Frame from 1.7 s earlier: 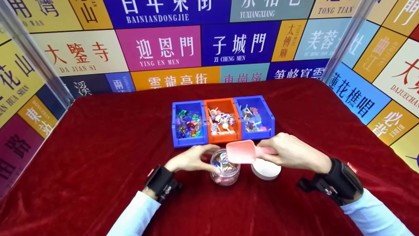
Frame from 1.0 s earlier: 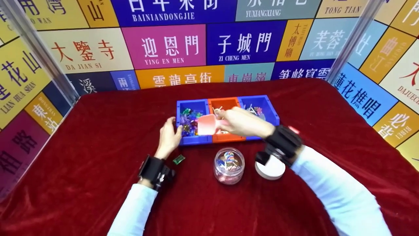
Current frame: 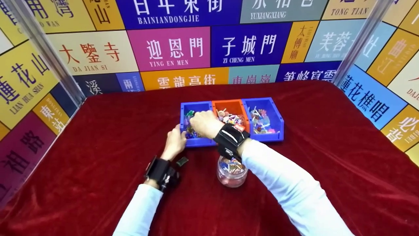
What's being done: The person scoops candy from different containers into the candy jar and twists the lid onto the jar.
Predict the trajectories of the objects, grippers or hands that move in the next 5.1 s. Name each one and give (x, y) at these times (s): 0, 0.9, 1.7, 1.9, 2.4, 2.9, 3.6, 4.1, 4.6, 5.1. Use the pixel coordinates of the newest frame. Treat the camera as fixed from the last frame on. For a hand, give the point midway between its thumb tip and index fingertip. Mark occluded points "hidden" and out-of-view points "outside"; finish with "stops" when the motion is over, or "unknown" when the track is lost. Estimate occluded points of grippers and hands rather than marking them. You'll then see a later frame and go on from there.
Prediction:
pink plastic scoop: hidden (198, 131) (197, 125) (197, 124) (201, 123) (207, 119) (223, 115) (242, 126) (253, 147) (254, 154)
scoopful of colorful wrapped candies: hidden hidden (193, 121) (194, 121) (196, 123) (201, 118) (214, 113) (229, 124) (241, 147) (242, 156)
left hand: (188, 125) (188, 126) (188, 126) (188, 126) (188, 126) (187, 125) (185, 116) (201, 116) (228, 142) (235, 162)
right hand: (202, 122) (209, 124) (204, 127) (204, 126) (208, 126) (215, 121) (235, 121) (255, 133) (269, 148) (270, 153)

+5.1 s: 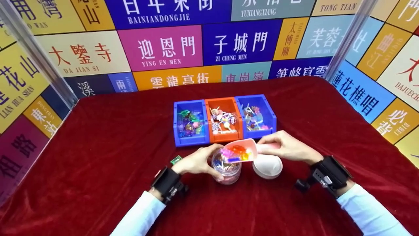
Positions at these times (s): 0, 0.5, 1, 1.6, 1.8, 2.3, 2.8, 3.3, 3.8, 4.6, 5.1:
pink plastic scoop: (246, 150) (246, 152) (247, 151) (246, 142) (244, 138) (241, 118) (228, 120) (227, 116) stops
scoopful of colorful wrapped candies: (235, 153) (235, 156) (226, 164) stops
left hand: (229, 160) (229, 160) (229, 161) (229, 161) (229, 161) (214, 138) (181, 123) stops
right hand: (262, 149) (261, 149) (263, 150) (262, 143) (259, 138) (252, 116) (240, 118) (235, 115) (227, 114) (237, 114) (236, 118)

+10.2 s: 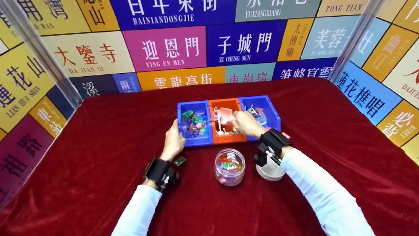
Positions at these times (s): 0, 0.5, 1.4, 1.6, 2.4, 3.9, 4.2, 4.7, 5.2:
pink plastic scoop: (227, 116) (229, 112) (228, 120) (229, 119) (228, 118) (227, 118) (229, 115) (235, 109) (249, 123)
swirl lollipop: hidden hidden hidden hidden hidden hidden (221, 114) (224, 106) (231, 121)
left hand: (183, 124) (183, 123) (183, 124) (183, 125) (183, 125) (183, 124) (184, 124) (188, 117) (217, 131)
right hand: (236, 119) (238, 115) (240, 121) (240, 119) (241, 118) (234, 121) (235, 119) (243, 115) (262, 132)

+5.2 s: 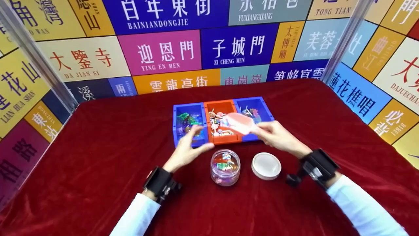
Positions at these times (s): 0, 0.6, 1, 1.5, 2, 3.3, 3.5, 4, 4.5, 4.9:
pink plastic scoop: (243, 124) (247, 153) (248, 157) (251, 151) (234, 120) (226, 127) stops
white round jar lid: (266, 166) (266, 166) (266, 166) (266, 166) (266, 166) (266, 166) (266, 166) (264, 161) (229, 159) (225, 162)
swirl lollipop: (226, 122) (231, 155) (229, 157) (228, 163) (228, 163) (228, 163) (228, 163) (228, 163) hidden hidden
left hand: (212, 132) (229, 161) stops
right hand: (256, 132) (263, 154) (265, 158) (268, 152) (246, 123) (247, 135) (259, 153) (262, 159) (227, 159) (222, 162)

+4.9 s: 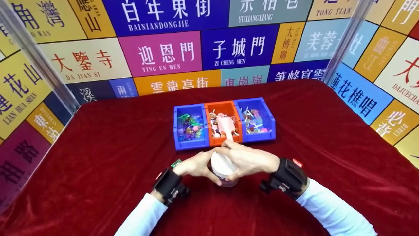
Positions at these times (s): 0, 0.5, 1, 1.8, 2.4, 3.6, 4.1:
right hand: (223, 163) (223, 163) (226, 158) (227, 161) (225, 155) (226, 161) (226, 161)

